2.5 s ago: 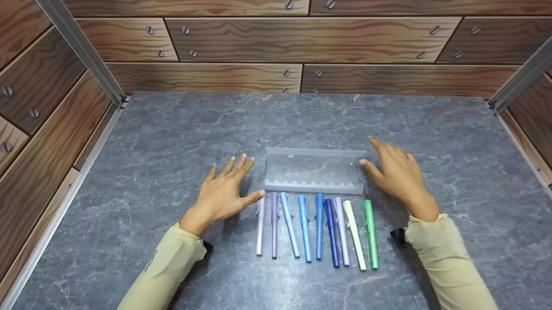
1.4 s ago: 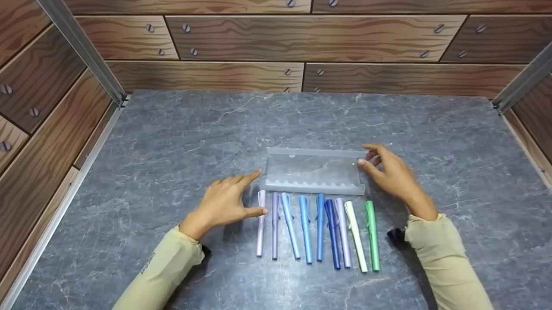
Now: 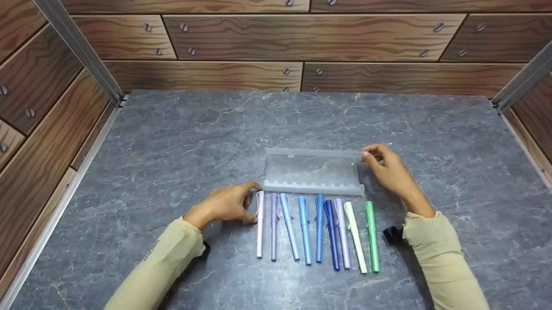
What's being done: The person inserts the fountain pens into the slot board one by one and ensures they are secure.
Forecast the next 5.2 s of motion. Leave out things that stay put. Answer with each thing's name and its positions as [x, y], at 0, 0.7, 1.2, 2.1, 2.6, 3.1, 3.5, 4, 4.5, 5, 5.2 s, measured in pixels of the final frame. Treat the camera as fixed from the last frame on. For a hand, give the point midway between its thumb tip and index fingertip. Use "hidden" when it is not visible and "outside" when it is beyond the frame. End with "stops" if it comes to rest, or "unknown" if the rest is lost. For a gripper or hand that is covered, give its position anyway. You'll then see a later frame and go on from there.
pale lilac fountain pen: [260, 224] [259, 224] [257, 222] [257, 219] [260, 209] [265, 190] [267, 176] [269, 159] [271, 153] stops
left hand: [268, 208] [267, 208] [266, 208] [268, 203] [269, 192] [271, 176] [272, 163] [273, 149] [275, 144] stops

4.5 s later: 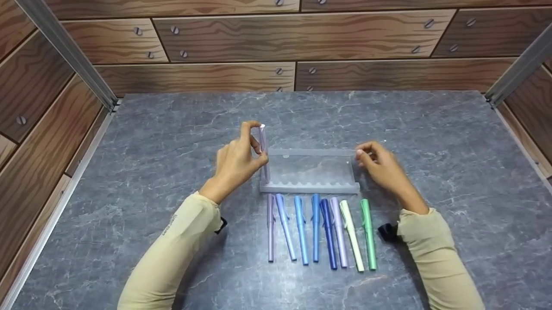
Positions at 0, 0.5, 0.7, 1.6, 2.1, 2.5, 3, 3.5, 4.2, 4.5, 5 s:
left hand: [269, 144] [272, 147] [273, 148] [274, 149] [276, 150] [280, 160] [283, 179] [286, 200] [286, 211] stops

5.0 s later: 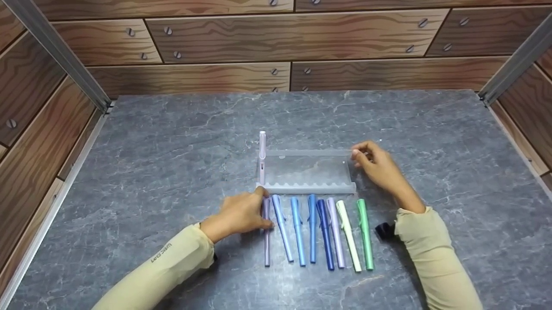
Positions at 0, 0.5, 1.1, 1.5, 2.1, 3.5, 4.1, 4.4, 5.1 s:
purple fountain pen: [267, 232] [266, 231] [264, 231] [266, 225] [267, 211] [271, 174] [270, 163] stops
left hand: [280, 214] [280, 215] [278, 215] [280, 207] [280, 194] [280, 163] [278, 154] stops

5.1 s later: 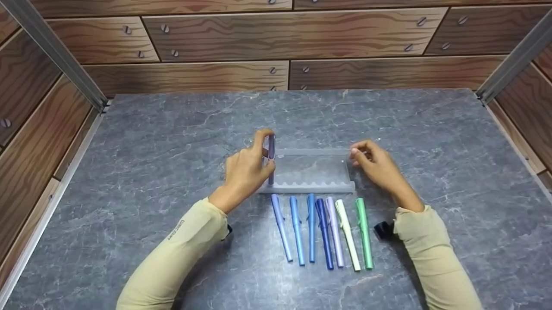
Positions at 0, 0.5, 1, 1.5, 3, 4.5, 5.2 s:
left hand: [279, 152] [280, 153] [281, 153] [280, 150] [292, 206] [292, 216] [292, 215]

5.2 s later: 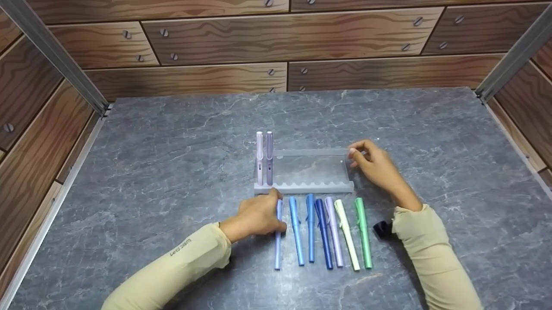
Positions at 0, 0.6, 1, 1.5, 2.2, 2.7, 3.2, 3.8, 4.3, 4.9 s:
periwinkle blue fountain pen: [279, 234] [276, 232] [275, 227] [279, 212] [282, 191] [281, 177] [281, 167] stops
left hand: [291, 216] [291, 215] [290, 210] [291, 195] [291, 176] [291, 166] [290, 156] [290, 152] [291, 155] [292, 158]

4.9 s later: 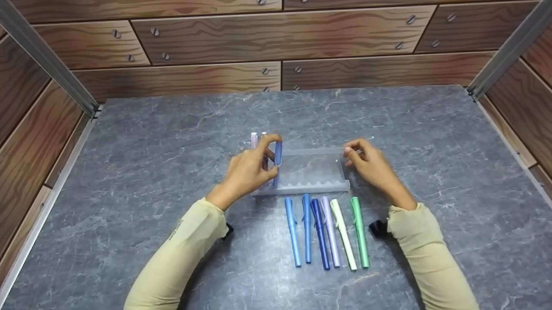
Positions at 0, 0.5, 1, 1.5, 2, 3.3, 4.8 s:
left hand: [287, 158] [288, 157] [286, 153] [286, 151] [292, 166] [304, 210] [302, 215]

